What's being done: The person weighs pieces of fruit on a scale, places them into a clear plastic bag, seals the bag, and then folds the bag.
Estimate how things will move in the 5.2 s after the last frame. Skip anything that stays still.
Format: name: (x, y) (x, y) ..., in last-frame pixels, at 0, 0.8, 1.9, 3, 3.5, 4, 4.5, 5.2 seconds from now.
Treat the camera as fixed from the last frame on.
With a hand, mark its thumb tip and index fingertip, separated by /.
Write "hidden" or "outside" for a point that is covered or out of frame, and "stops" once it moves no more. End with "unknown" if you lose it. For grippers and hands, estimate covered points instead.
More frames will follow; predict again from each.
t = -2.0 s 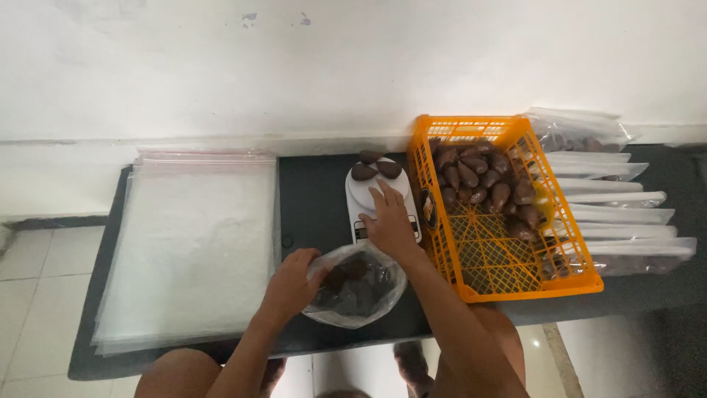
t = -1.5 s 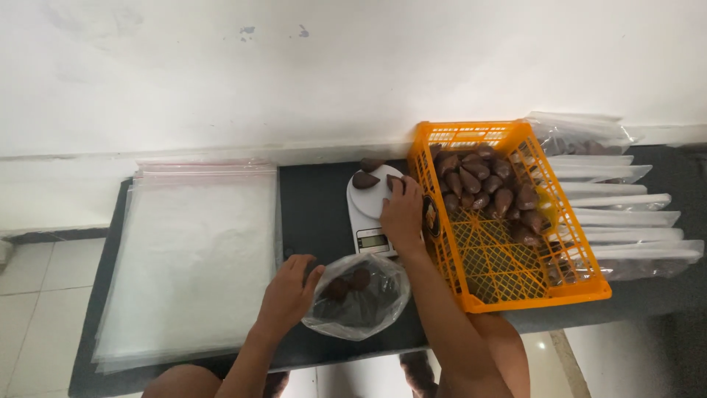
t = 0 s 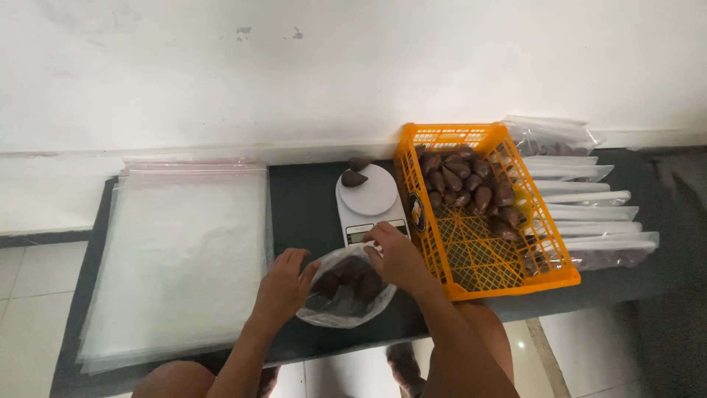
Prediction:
brown teardrop-shaped fruit: (353, 178) (360, 195) (349, 300) hidden hidden hidden hidden hidden
brown teardrop-shaped fruit: (359, 163) (359, 163) (359, 163) (359, 163) (362, 161) (361, 202) (369, 277) hidden
left hand: (317, 263)/(309, 259) (309, 257)/(301, 252) (317, 270)/(309, 264) (317, 264)/(307, 254) (316, 259)/(306, 250) (319, 264)/(309, 253) (340, 294)/(342, 273) (335, 303)/(334, 296)
right hand: (367, 249)/(366, 243) (365, 215)/(353, 194) (356, 309)/(348, 288) (360, 191)/(367, 166) (358, 185)/(351, 165) (363, 214)/(357, 199) (356, 290)/(355, 266) (378, 265)/(377, 252)

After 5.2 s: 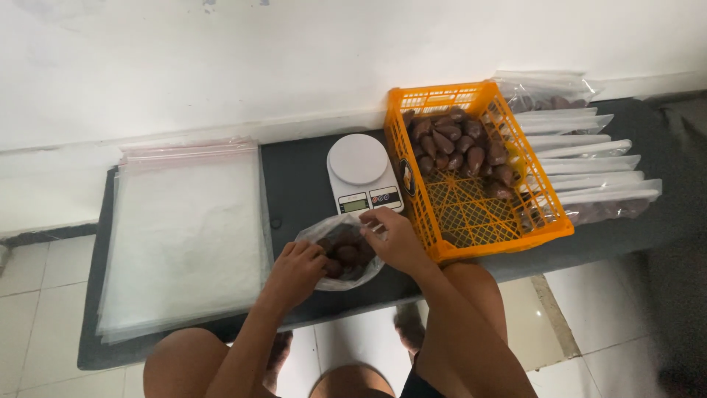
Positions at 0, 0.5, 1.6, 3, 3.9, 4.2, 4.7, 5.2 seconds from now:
clear plastic zip bag: (342, 252) (337, 255) (329, 253) (326, 250) (325, 246) (324, 243) (329, 254) (316, 256)
left hand: (325, 271)/(324, 264) (303, 262)/(282, 265) (264, 262)/(269, 254) (258, 254)/(257, 252) (242, 256)/(241, 248) (249, 257)/(250, 253) (270, 264)/(264, 262) (224, 251)/(225, 249)
right hand: (362, 230)/(360, 218) (376, 245)/(386, 237) (390, 224)/(385, 216) (394, 222)/(391, 219) (411, 215)/(406, 210) (398, 211)/(390, 211) (393, 223)/(396, 226) (411, 203)/(406, 201)

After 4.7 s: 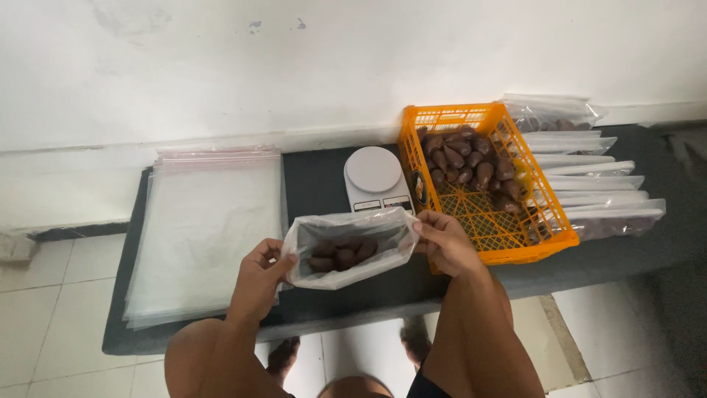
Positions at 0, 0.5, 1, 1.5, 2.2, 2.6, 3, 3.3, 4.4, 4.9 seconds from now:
clear plastic zip bag: (349, 250) (338, 248) (272, 163) (282, 201) (289, 204) (291, 202) (292, 209) (297, 215) (305, 216) (303, 219)
left hand: (294, 256)/(289, 255) (255, 239)/(256, 238) (187, 169)/(183, 160) (222, 250)/(218, 231) (243, 239)/(236, 237) (224, 244)/(223, 238) (233, 258)/(229, 249) (244, 258)/(239, 251) (267, 261)/(261, 249) (241, 265)/(240, 268)
right hand: (410, 223)/(412, 227) (427, 204)/(422, 201) (356, 147)/(356, 135) (348, 225)/(348, 214) (342, 217)/(347, 210) (362, 214)/(356, 204) (363, 221)/(362, 212) (359, 227)/(354, 217) (367, 226)/(364, 217) (371, 231)/(375, 227)

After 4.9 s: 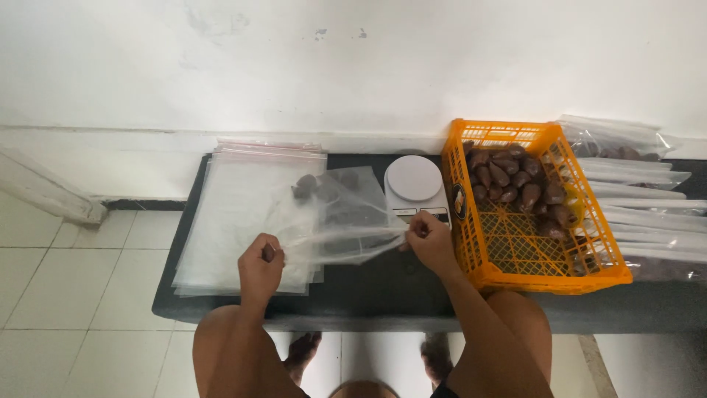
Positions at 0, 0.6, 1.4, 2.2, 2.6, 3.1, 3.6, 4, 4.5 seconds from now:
clear plastic zip bag: (340, 216) (340, 215) (339, 227) (344, 226) (344, 227) (343, 233) (341, 242) (340, 245) (328, 220)
left hand: (277, 251)/(277, 253) (276, 262)/(279, 249) (286, 271)/(285, 263) (279, 270)/(280, 265) (281, 272)/(277, 263) (291, 282)/(285, 286) (291, 310)/(296, 280) (283, 305)/(285, 276) (266, 249)/(267, 232)
right hand: (404, 236)/(408, 233) (411, 231)/(405, 226) (400, 256)/(400, 249) (415, 237)/(418, 233) (426, 237)/(418, 230) (414, 253)/(416, 244) (420, 278)/(402, 240) (415, 266)/(407, 235) (416, 225)/(408, 201)

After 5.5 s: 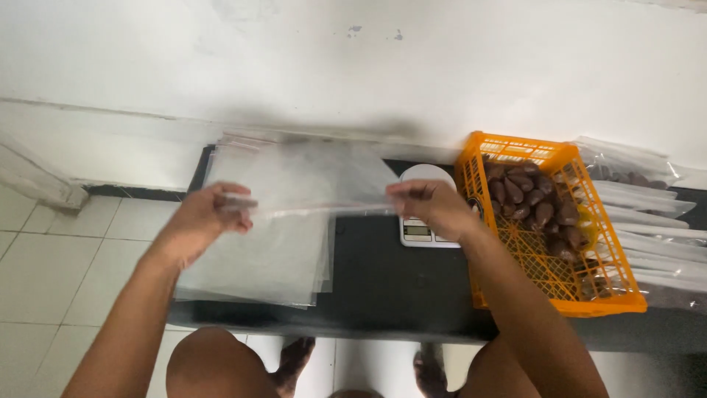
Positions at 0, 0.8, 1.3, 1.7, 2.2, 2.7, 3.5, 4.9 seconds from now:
clear plastic zip bag: (320, 180) (323, 218) (322, 225) (321, 226) (320, 225) (323, 225) (322, 228) (323, 222)
left hand: (244, 216)/(249, 193) (314, 194)/(304, 175) (313, 199)/(307, 178) (289, 199)/(273, 185) (298, 243)/(282, 220) (288, 314)/(295, 285) (259, 301)/(265, 292) (307, 286)/(307, 285)
right hand: (398, 208)/(387, 189) (321, 200)/(328, 177) (330, 193)/(327, 177) (339, 199)/(347, 179) (346, 237)/(353, 214) (362, 309)/(356, 279) (381, 293)/(383, 290) (337, 283)/(339, 277)

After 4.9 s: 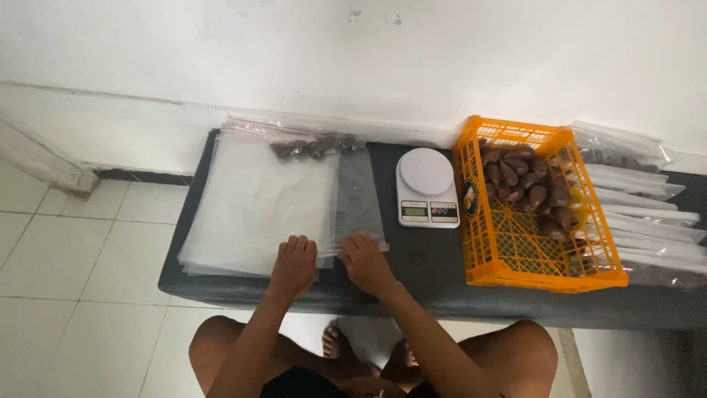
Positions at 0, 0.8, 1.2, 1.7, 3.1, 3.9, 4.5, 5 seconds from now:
left hand: (311, 257)/(311, 255) (281, 262)/(286, 255) (274, 270)/(276, 265) (334, 268)/(339, 255) (275, 246)/(275, 243) (279, 251)/(282, 244) (283, 240)/(288, 235) (311, 245)/(318, 232)
right hand: (338, 253)/(341, 248) (363, 253)/(358, 254) (378, 256)/(369, 251) (356, 261)/(348, 254) (382, 233)/(378, 234) (377, 238)/(372, 240) (369, 233)/(369, 230) (352, 237)/(343, 231)

